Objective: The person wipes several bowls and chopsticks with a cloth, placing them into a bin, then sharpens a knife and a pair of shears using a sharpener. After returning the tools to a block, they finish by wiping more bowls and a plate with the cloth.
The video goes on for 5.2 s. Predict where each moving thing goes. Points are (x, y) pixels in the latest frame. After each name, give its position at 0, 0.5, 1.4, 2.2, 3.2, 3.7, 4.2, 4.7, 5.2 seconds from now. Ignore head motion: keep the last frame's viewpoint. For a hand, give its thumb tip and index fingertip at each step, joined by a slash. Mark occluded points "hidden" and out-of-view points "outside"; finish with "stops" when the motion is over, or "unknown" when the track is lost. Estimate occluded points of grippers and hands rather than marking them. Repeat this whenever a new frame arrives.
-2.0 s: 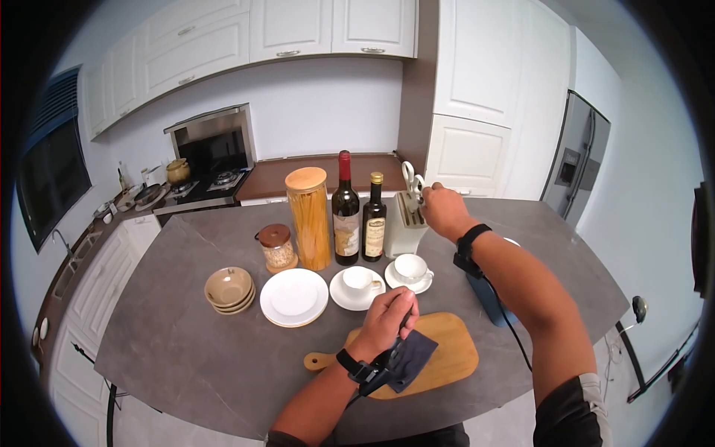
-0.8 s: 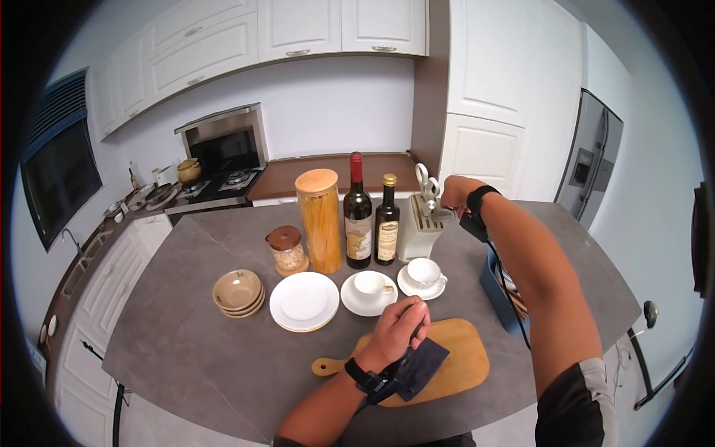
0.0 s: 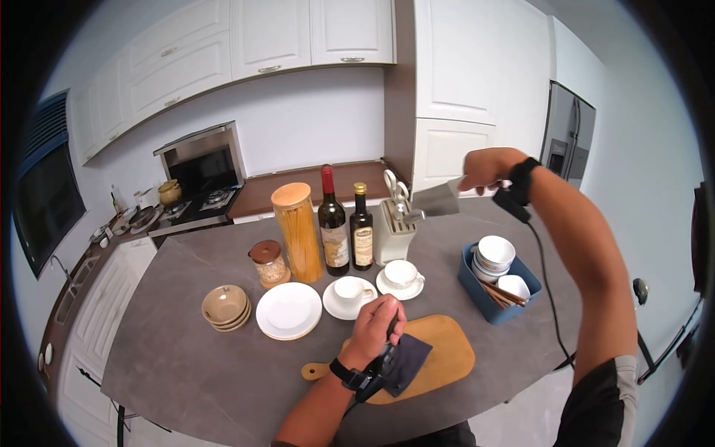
white-handled cleaver: (445, 196) (483, 345) (444, 364) (426, 365) (428, 365) (369, 333) (400, 349) (390, 343) (366, 332)
right hand: (464, 188)/(481, 191) (520, 373)/(520, 352) (481, 390)/(477, 366) (462, 394)/(452, 372) (465, 393)/(454, 370) (405, 364)/(395, 342) (439, 381)/(427, 359) (428, 374)/(415, 352) (400, 362)/(391, 340)

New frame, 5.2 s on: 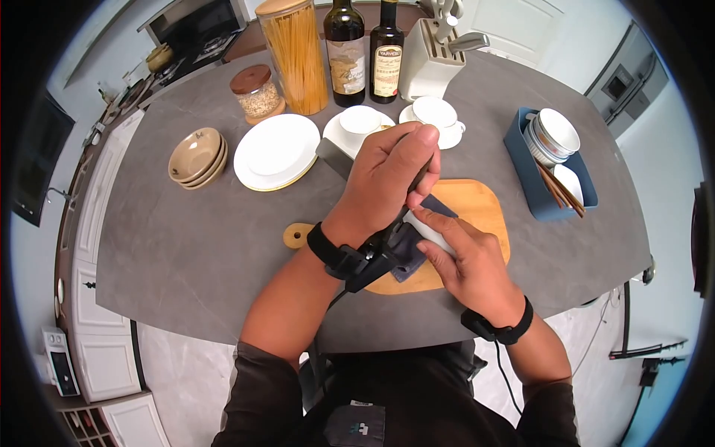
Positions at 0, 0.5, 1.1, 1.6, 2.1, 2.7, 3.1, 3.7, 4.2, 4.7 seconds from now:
white-handled cleaver: (378, 190) (438, 242) (436, 238) (377, 197) (448, 249) (397, 208) (377, 200) (455, 255) (437, 239) (387, 203)
right hand: (425, 249)/(418, 211) (479, 298)/(475, 259) (481, 290)/(474, 249) (426, 248)/(419, 212) (493, 303)/(491, 264) (449, 265)/(440, 227) (427, 251)/(420, 213) (496, 312)/(497, 276) (483, 290)/(478, 253) (433, 251)/(429, 215)

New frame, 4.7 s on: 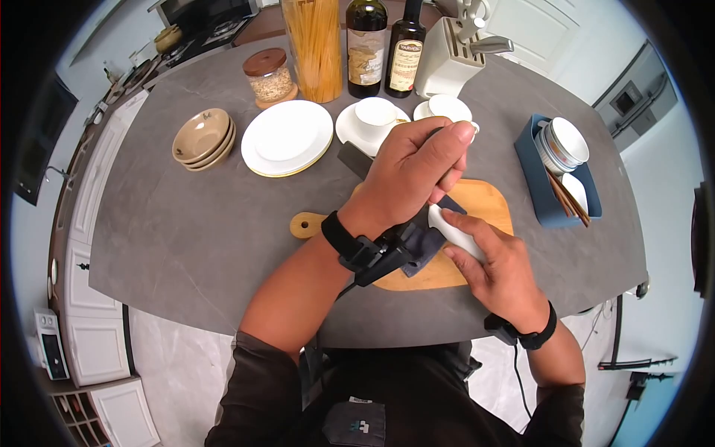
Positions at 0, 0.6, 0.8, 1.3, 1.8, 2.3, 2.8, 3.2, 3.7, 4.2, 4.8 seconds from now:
white-handled cleaver: (407, 198) (452, 233) (470, 251) (468, 247) (405, 197) (418, 206) (470, 248) (410, 192) (463, 243) (407, 193) (428, 207)
black knife sharpener: (418, 222) (419, 219) (418, 220) (412, 220) (414, 219) (429, 219) (426, 218) (426, 212) stops
left hand: (459, 122)/(459, 171) (451, 115)/(456, 166) (452, 116)/(456, 167) (455, 120)/(456, 169) (453, 116)/(456, 170) (452, 119)/(458, 165) (456, 121)/(458, 168) (450, 118)/(456, 165) (449, 117)/(454, 163) (443, 113)/(451, 161) (449, 117)/(454, 164)
right hand: (450, 250)/(449, 213) (493, 285)/(494, 250) (512, 309)/(518, 278) (504, 297)/(507, 261) (450, 251)/(451, 215) (467, 266)/(466, 229) (512, 298)/(514, 263) (455, 248)/(456, 213) (499, 295)/(501, 259) (453, 251)/(453, 215) (466, 265)/(467, 230)

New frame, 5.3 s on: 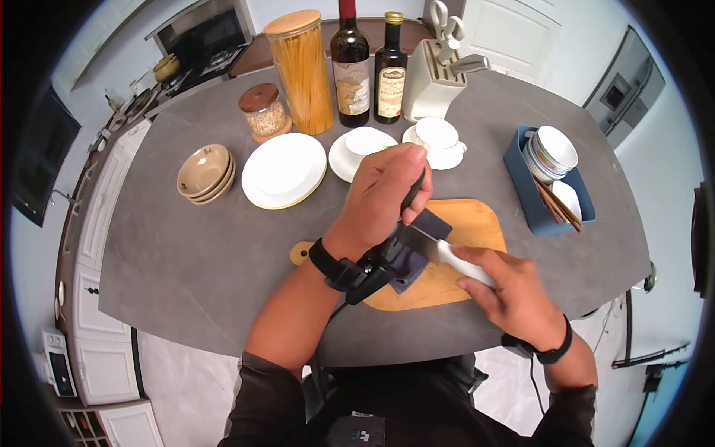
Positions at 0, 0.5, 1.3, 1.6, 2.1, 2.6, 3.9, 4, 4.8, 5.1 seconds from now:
white-handled cleaver: (419, 239) (389, 219) (380, 214) (442, 257) (389, 220) (377, 210) (376, 207) (375, 205) (520, 259) (573, 131)
right hand: (463, 286)/(458, 252) (435, 264)/(430, 232) (425, 257)/(424, 226) (482, 301)/(484, 270) (441, 268)/(443, 238) (417, 254)/(419, 224) (420, 251)/(422, 223) (417, 248)/(419, 219) (563, 310)/(572, 275) (611, 185)/(610, 163)

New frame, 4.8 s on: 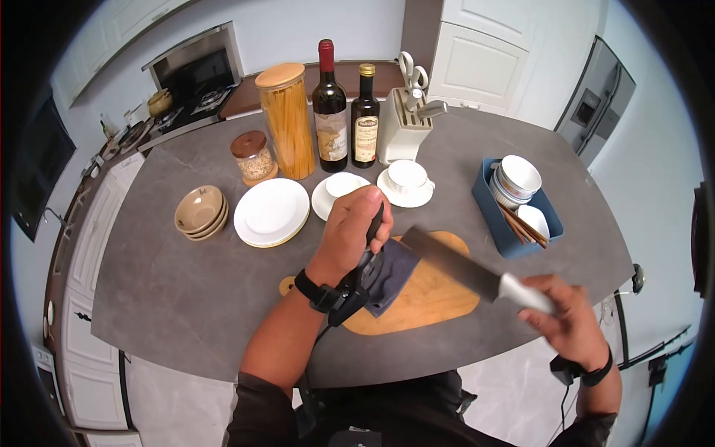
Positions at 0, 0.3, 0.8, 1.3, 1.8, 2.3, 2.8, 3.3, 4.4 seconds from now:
white-handled cleaver: (478, 276) (521, 159) (475, 128) (468, 121) (436, 102) (423, 97) (428, 102) stops
black knife sharpener: (366, 253) (362, 262) (358, 268) (354, 268) (349, 268) (344, 262) (354, 263) (369, 256) (374, 251)
left hand: (370, 186)/(384, 221) (371, 188)/(383, 220) (371, 188)/(383, 222) (372, 189)/(382, 222) (372, 191)/(381, 221) (370, 190)/(379, 220) (370, 190)/(381, 220) (367, 187)/(383, 218) (361, 246)/(349, 225)
right hand: (521, 314)/(525, 283) (558, 199)/(558, 179) (506, 145)/(504, 132) (493, 136)/(492, 125) (450, 90)/(454, 90) (434, 82)/(438, 88) (469, 110)/(469, 115) (428, 241)/(427, 240) (438, 246)/(436, 247)

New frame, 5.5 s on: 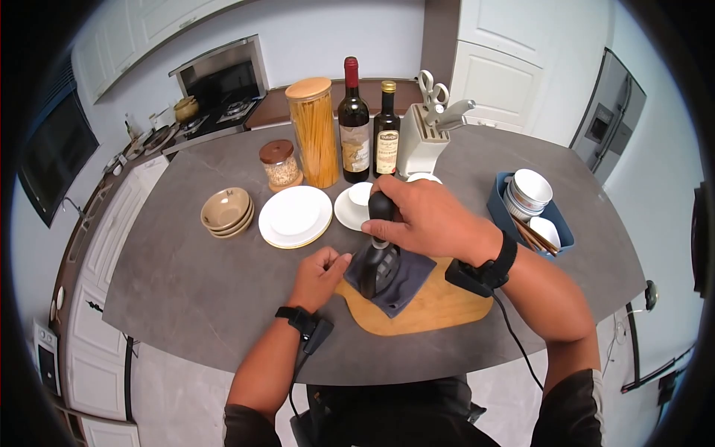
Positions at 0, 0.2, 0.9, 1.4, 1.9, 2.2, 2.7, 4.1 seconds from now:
black knife sharpener: (380, 246) (394, 238) (491, 131) (465, 144) stops
left hand: (349, 259)/(338, 271) (356, 267)/(342, 271) (356, 267)/(345, 268) (354, 265)/(344, 266) (355, 264)/(344, 267) (355, 266)/(343, 269) (354, 268)/(343, 271) (360, 269)/(351, 269)
right hand: (371, 229)/(387, 200) (403, 211)/(415, 190) (495, 107)/(509, 109) (466, 119)/(477, 122) (479, 91)/(493, 98) (470, 72)/(483, 76) (430, 175)/(438, 172) (457, 190)/(472, 196)

